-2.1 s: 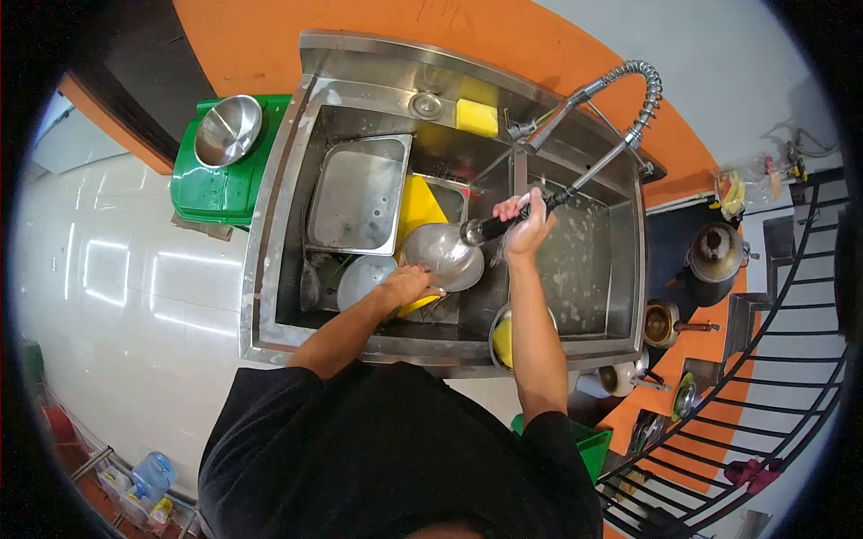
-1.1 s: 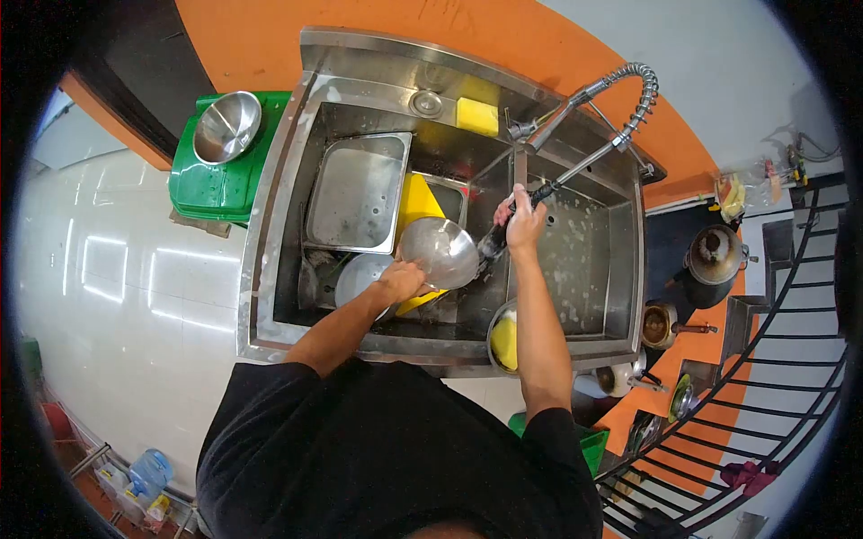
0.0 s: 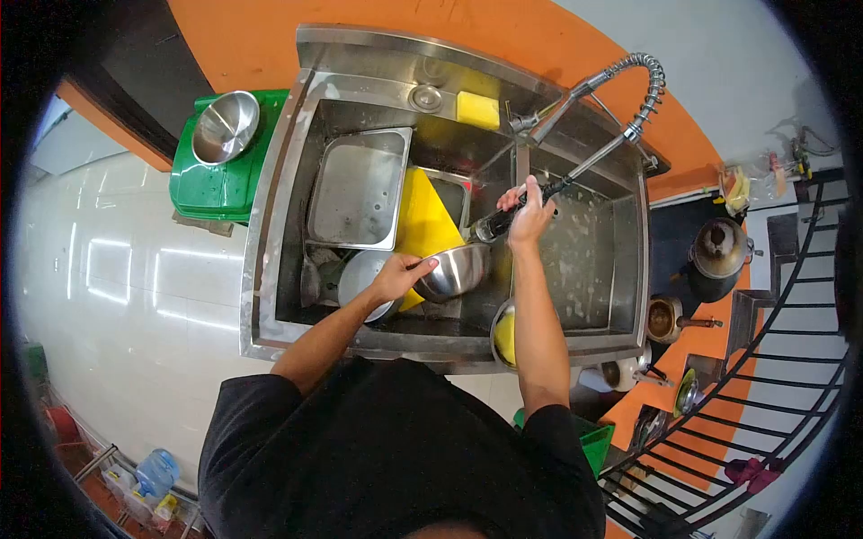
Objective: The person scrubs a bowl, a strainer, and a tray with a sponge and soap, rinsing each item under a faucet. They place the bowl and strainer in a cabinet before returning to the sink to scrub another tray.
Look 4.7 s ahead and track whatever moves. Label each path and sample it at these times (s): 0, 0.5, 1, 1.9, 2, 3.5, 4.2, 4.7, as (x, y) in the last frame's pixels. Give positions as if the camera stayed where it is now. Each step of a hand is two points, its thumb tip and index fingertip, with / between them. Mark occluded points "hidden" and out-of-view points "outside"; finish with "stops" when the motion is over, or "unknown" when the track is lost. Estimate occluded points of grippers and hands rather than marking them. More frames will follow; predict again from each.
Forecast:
stainless steel mixing bowl: (453, 272) (448, 255) (436, 257) (319, 155) (264, 119) (221, 132) stops
wire mesh strainer with handle: (311, 279) (311, 279) (311, 279) hidden hidden (326, 284) (416, 244) (430, 232)
black faucet spray head on spring hose: (500, 221) (485, 231) (489, 233) (501, 217) (500, 218) (472, 226) (471, 229) (473, 240)
left hand: (437, 263)/(429, 274) (442, 285)/(440, 275) (443, 266)/(430, 267) (271, 172)/(296, 179) (248, 140)/(250, 150) (323, 265)/(318, 248) (413, 225)/(418, 227) (417, 215)/(433, 212)
right hand: (532, 174)/(522, 193) (520, 176)/(508, 193) (528, 178)/(517, 199) (521, 180)/(513, 185) (521, 181)/(513, 186) (539, 174)/(516, 196) (535, 168)/(509, 193) (538, 178)/(512, 208)

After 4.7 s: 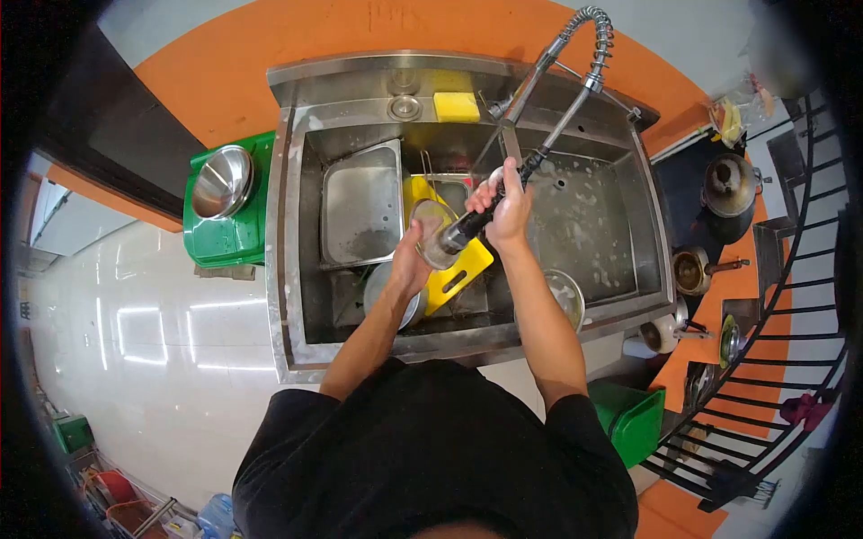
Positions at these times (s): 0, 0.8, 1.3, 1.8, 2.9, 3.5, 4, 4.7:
wire mesh strainer with handle: (433, 232) (457, 254) (455, 252) (447, 245) (446, 253) (448, 243) (454, 248) (454, 252)
black faucet spray head on spring hose: (468, 228) (468, 222) (480, 236) (477, 230) (485, 225) (471, 219) (489, 216) (499, 220)
left hand: (415, 218)/(431, 212) (436, 233)/(448, 227) (444, 237)/(452, 235) (447, 240)/(442, 223) (446, 285)/(459, 273) (448, 278)/(458, 264) (449, 254)/(440, 259) (423, 227)/(447, 227)
right hand: (514, 154)/(497, 189) (527, 157)/(503, 186) (518, 159)/(503, 192) (531, 159)/(509, 191) (518, 162)/(506, 190) stops

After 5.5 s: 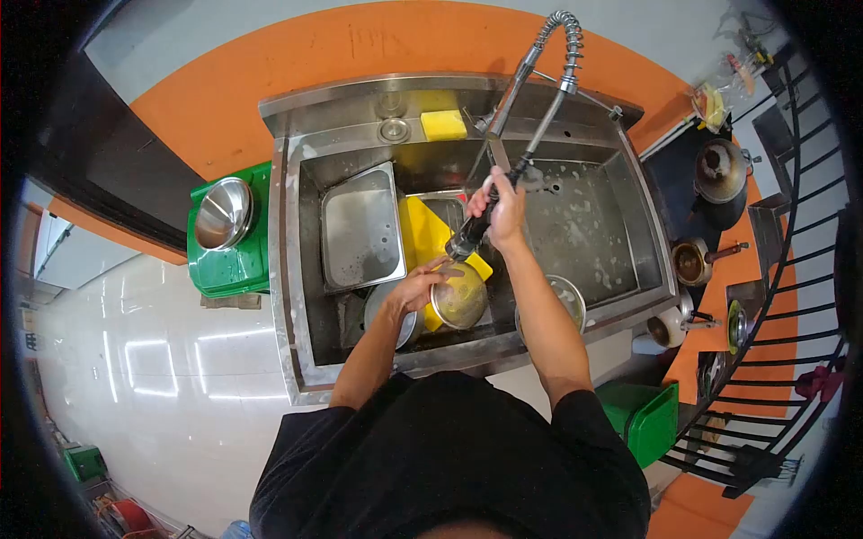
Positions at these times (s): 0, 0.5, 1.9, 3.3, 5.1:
stainless steel mixing bowl: (222, 213) (222, 213) (222, 213) (243, 183) hidden
wire mesh strainer with handle: (458, 294) (453, 281) (445, 275) (429, 259) hidden
black faucet spray head on spring hose: (472, 233) (481, 205) (495, 200) (518, 168) hidden
left hand: (445, 275)/(456, 259) (450, 259)/(457, 265) (445, 272)/(448, 263) (214, 190)/(210, 190) unknown
right hand: (497, 164)/(489, 190) (513, 159)/(497, 180) (471, 208)/(495, 192) (437, 307)/(440, 295) unknown

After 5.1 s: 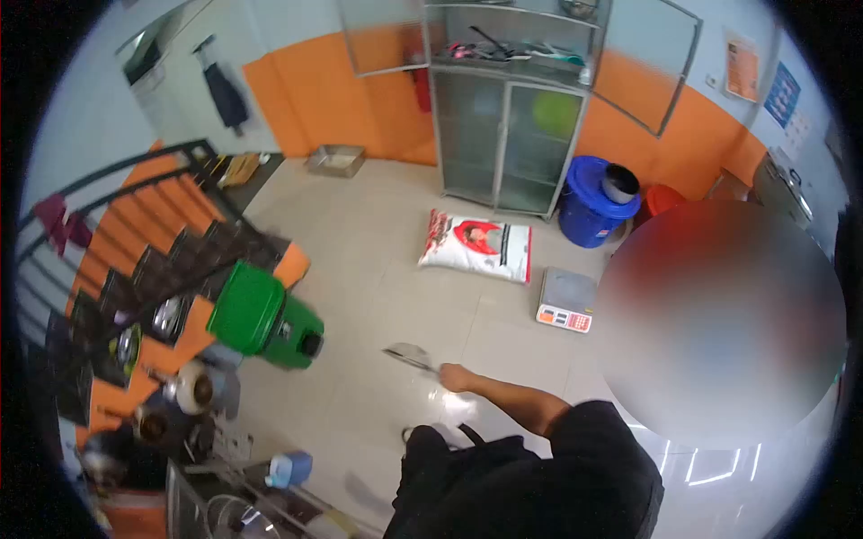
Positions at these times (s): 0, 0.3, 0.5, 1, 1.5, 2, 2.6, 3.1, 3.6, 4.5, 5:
stainless steel mixing bowl: hidden (293, 324) (389, 168) outside outside outside outside outside outside outside hidden
wire mesh strainer with handle: hidden (547, 339) (563, 334) (584, 280) (597, 183) (556, 55) (565, 104) (568, 88) (529, 48) (485, 34) hidden

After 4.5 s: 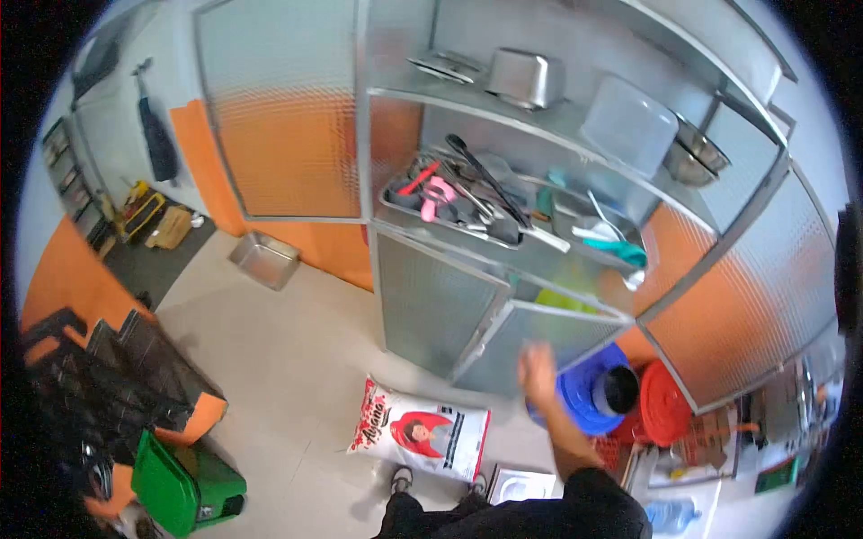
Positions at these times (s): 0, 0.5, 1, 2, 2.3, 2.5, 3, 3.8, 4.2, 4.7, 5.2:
left hand: (317, 530)/(322, 533) (434, 456)/(433, 456) outside unknown
right hand: (523, 372)/(528, 359) outside outside unknown

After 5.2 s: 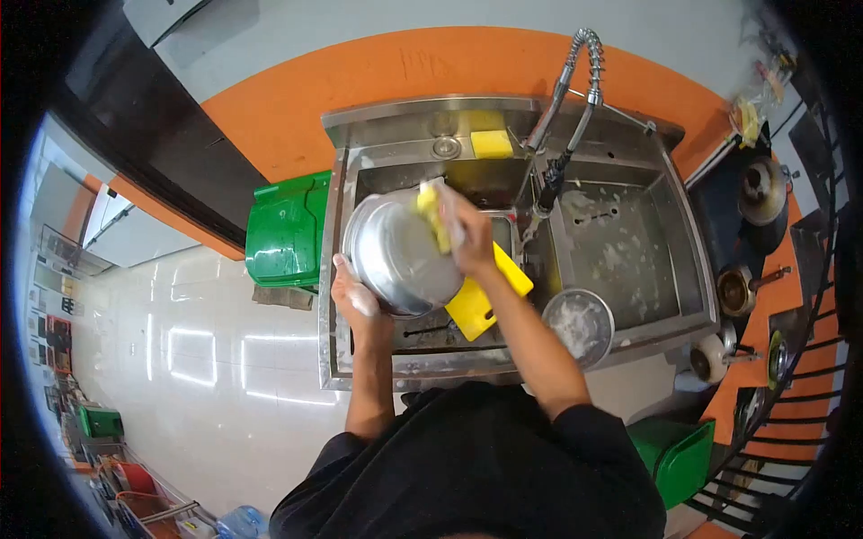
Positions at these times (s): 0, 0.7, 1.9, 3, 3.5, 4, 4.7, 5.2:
metal saucepan with black handle: (405, 252) (427, 288) (418, 281) (416, 260) (404, 261) (411, 267) (419, 271) (429, 284)
soapy yellow sponge: (434, 210) (441, 238) (458, 262) hidden (426, 280) (384, 295) (447, 268) (460, 229)
left hand: (337, 254)/(365, 244) (378, 275)/(406, 273) (379, 293)/(376, 275) (375, 278)/(364, 251) (369, 271)/(359, 241) (380, 297)/(366, 260) (384, 281)/(378, 266) (390, 292)/(400, 279)
right hand: (438, 212)/(429, 195) (445, 208)/(443, 215) (435, 285)/(429, 275) (424, 330)/(412, 293) (438, 293)/(424, 282) (406, 339)/(403, 316) (433, 286)/(435, 278) (460, 249)/(463, 239)

